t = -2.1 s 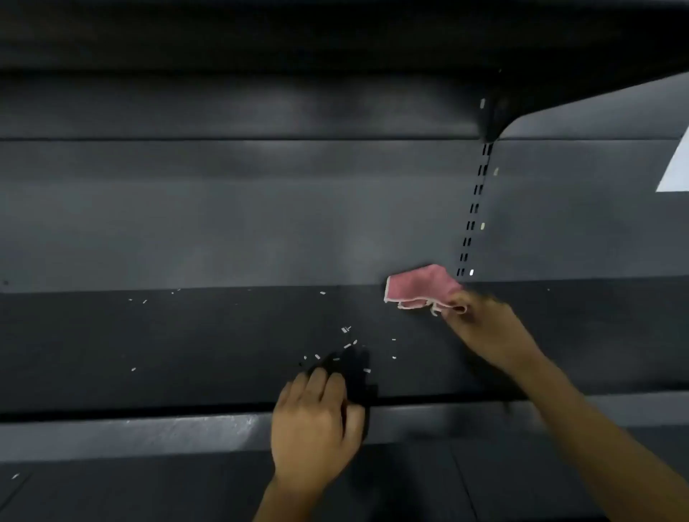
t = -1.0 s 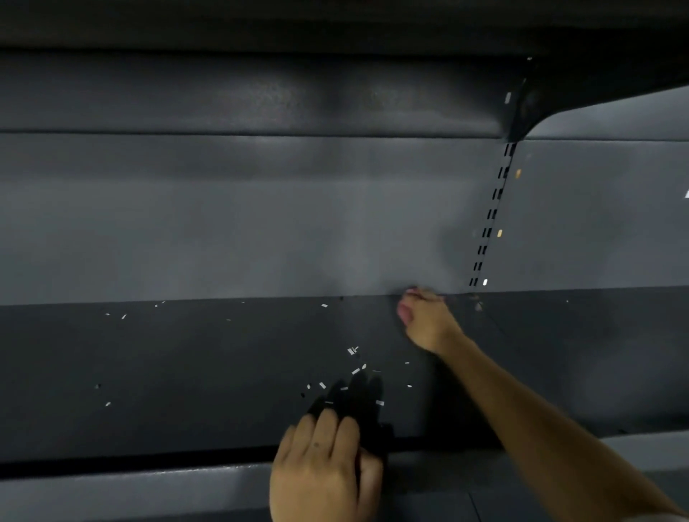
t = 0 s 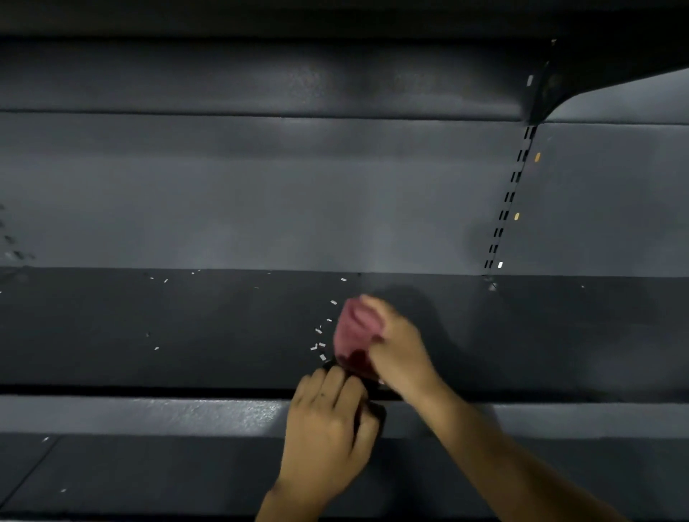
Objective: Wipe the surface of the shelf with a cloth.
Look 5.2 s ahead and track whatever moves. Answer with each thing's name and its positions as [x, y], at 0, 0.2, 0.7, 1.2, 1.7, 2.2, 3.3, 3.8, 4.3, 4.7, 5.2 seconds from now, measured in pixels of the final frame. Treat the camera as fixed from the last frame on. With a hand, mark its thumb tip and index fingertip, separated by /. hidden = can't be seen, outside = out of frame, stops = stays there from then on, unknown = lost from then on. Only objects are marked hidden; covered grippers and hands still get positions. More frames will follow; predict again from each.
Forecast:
pink cloth: [357, 337] [463, 350] [327, 363] [448, 323] [285, 325] [414, 282] [283, 340] [264, 347] [177, 326] [95, 356] [275, 263]
scattered rice grains: [322, 337] [322, 331] [322, 320] [295, 323] [252, 332] [247, 327] [202, 315] [98, 258] stops
left hand: [364, 402]/[359, 405] [309, 389]/[313, 393] [283, 375]/[278, 389] [284, 383]/[282, 396] [287, 385]/[283, 399] [236, 369]/[234, 384] [165, 373]/[162, 381] [140, 391]/[145, 403] [146, 377]/[149, 387] [167, 372]/[181, 358] [155, 367]/[148, 376]
right hand: [371, 339]/[354, 294] [474, 349]/[445, 321] [328, 363]/[318, 347] [445, 323]/[437, 311] [300, 319]/[282, 293] [413, 285]/[420, 279] [280, 355]/[268, 313] [281, 332]/[245, 313] [224, 319]/[199, 312] [118, 355]/[85, 349] [289, 267]/[270, 263]

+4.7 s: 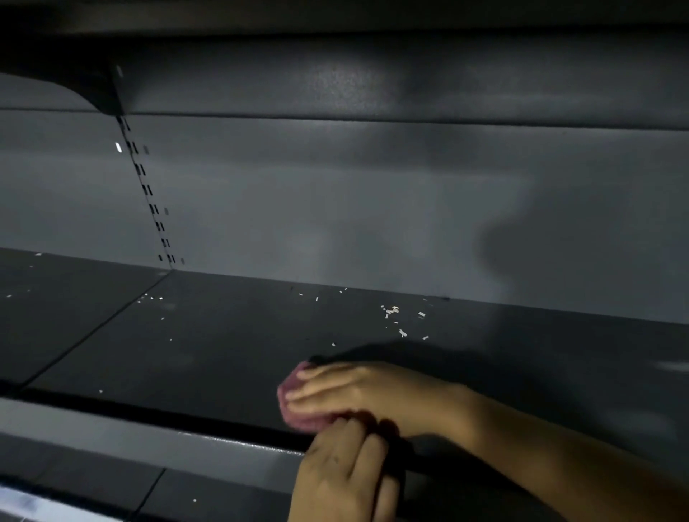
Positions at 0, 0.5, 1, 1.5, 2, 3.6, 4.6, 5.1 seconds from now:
pink cloth: [300, 399] [471, 299] [422, 312] [552, 340] [372, 342] [365, 351] [233, 364] [153, 372]
scattered rice grains: [396, 317] [396, 317] [393, 307] [334, 305] stops
left hand: [384, 430]/[393, 412] [379, 426]/[365, 433] [366, 416]/[351, 427] [364, 421]/[350, 426] [356, 416]/[341, 430] [214, 411]/[214, 417] [149, 414]/[155, 422] [99, 366]/[111, 373]
right hand: [324, 400]/[289, 389] [495, 307]/[461, 297] [420, 323]/[420, 311] [560, 332]/[543, 303] [370, 359]/[365, 307] [344, 353]/[358, 327] unknown

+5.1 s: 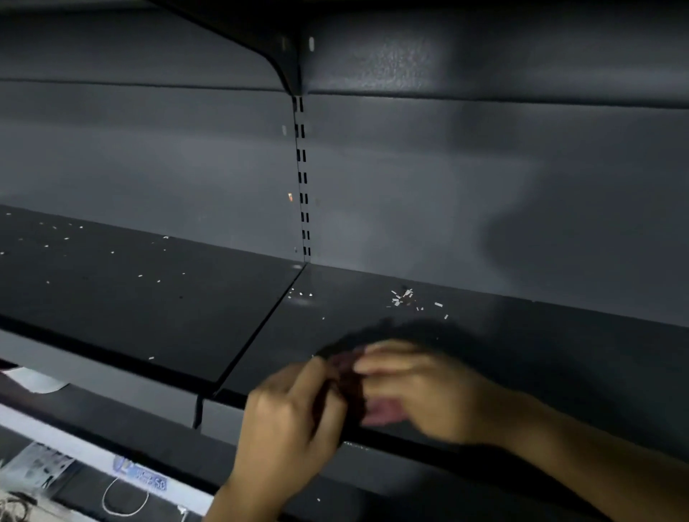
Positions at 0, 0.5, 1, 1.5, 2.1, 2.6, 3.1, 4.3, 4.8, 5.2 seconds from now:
pink cloth: [364, 387] [332, 321] [400, 396] [502, 312] [421, 305] [320, 362] [322, 296] [316, 278] [346, 286] [243, 268]
scattered rice grains: [407, 298] [407, 298] [407, 298] [407, 298] [400, 300] [360, 286] stops
left hand: [332, 382]/[332, 388] [338, 390]/[333, 399] [343, 393]/[333, 405] [342, 394]/[332, 409] [344, 390]/[332, 405] [335, 393]/[330, 405] [343, 397]/[335, 407] [251, 381]/[238, 388] [250, 373]/[237, 379] [234, 378]/[218, 384]
right hand: [367, 388]/[348, 385] [346, 325]/[320, 314] [405, 406]/[378, 390] [509, 301]/[499, 306] [423, 315]/[418, 308] [347, 388]/[305, 371] [325, 295]/[306, 291] [316, 277]/[318, 281] [347, 274]/[349, 269] [245, 278]/[238, 270]

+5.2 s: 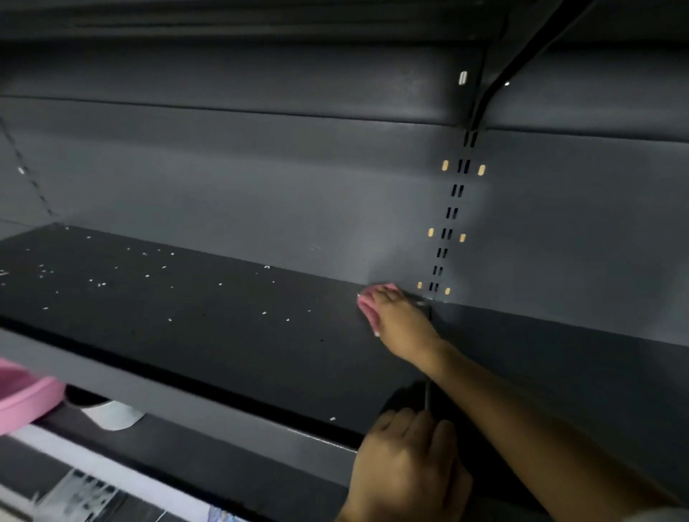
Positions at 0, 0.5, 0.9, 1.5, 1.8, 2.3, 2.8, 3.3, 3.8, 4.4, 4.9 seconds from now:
pink cloth: [372, 305] [430, 314] [340, 308] [332, 323] [302, 395] [356, 302] [352, 297] [372, 315] [257, 299] [192, 348] [164, 338]
scattered rice grains: [408, 309] [408, 309] [395, 306] [326, 290] [324, 286] [319, 288] [321, 290] [266, 285] [224, 269] [134, 257] [134, 257]
left hand: [457, 450]/[435, 455] [281, 400]/[271, 386] [257, 396]/[255, 392] [253, 398]/[257, 387] [252, 396]/[256, 379] [251, 401]/[251, 393] [249, 402]/[250, 394] [240, 401]/[248, 395] [155, 371]/[160, 380] [147, 385]/[158, 384] [153, 386]/[160, 377]
right hand: [377, 316]/[366, 306] [429, 311]/[432, 335] [353, 310]/[327, 291] [342, 334]/[324, 318] [310, 386]/[291, 375] [349, 303]/[342, 285] [345, 291]/[349, 286] [385, 309]/[360, 288] [266, 295]/[256, 293] [206, 366]/[183, 355] [172, 366]/[157, 342]

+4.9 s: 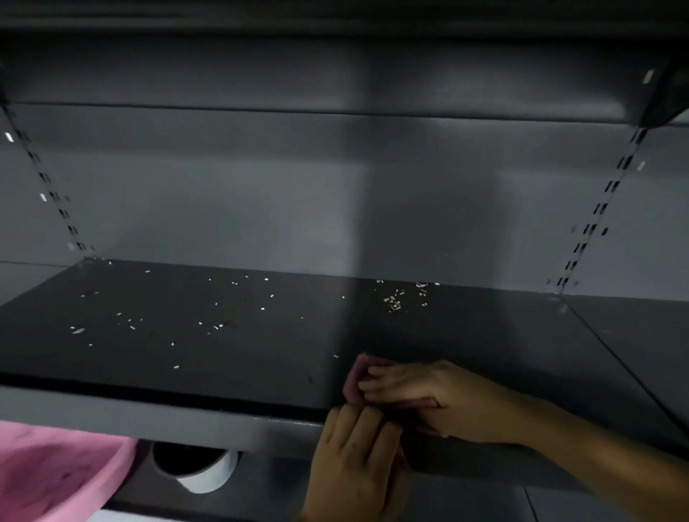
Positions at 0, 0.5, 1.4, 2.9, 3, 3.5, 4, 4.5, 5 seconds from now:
pink cloth: [368, 381] [359, 330] [498, 309] [337, 347] [368, 344] [443, 313] [285, 287] [351, 318] [271, 321]
scattered rice grains: [399, 298] [399, 298] [399, 298] [315, 302] [310, 303] [310, 303] [259, 298] [192, 310] [192, 310]
left hand: [396, 439]/[397, 427] [391, 431]/[395, 427] [400, 423]/[388, 425] [394, 412]/[385, 425] [394, 417]/[382, 427] [235, 382]/[226, 403] [183, 377]/[174, 394] [183, 378]/[180, 394] [181, 384]/[171, 399]
right hand: [395, 411]/[362, 386] [369, 326]/[345, 317] [509, 311]/[489, 292] [351, 348]/[319, 333] [386, 339]/[347, 320] [444, 325]/[431, 295] [291, 284]/[277, 273] [354, 335]/[350, 295] [290, 312]/[251, 306]

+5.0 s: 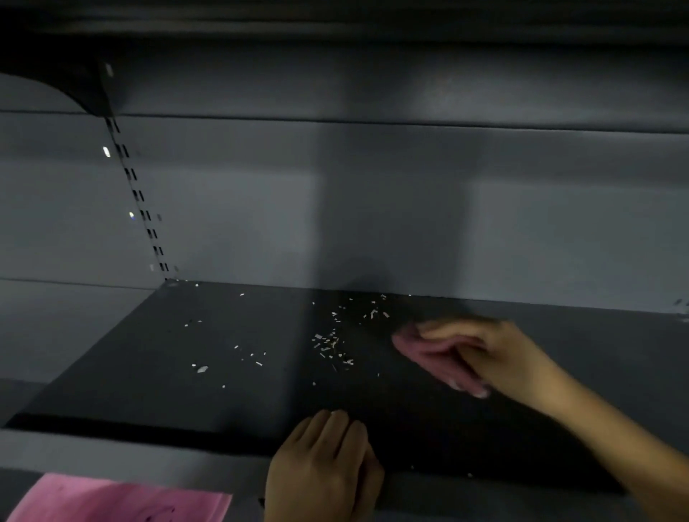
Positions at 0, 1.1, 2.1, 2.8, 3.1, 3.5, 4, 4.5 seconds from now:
pink cloth: [439, 360] [387, 436] [391, 349] [400, 300] [405, 276] [317, 306] [388, 301] [373, 311]
scattered rice grains: [334, 343] [334, 343] [334, 343] [334, 343] [334, 343] [328, 348] [320, 350] [320, 350]
right hand: [452, 347]/[420, 344] [400, 446]/[369, 450] [401, 365]/[398, 330] [394, 296]/[392, 296] [407, 270]/[406, 268] [318, 300]/[311, 299] [404, 299]/[396, 295] [383, 304]/[374, 308]

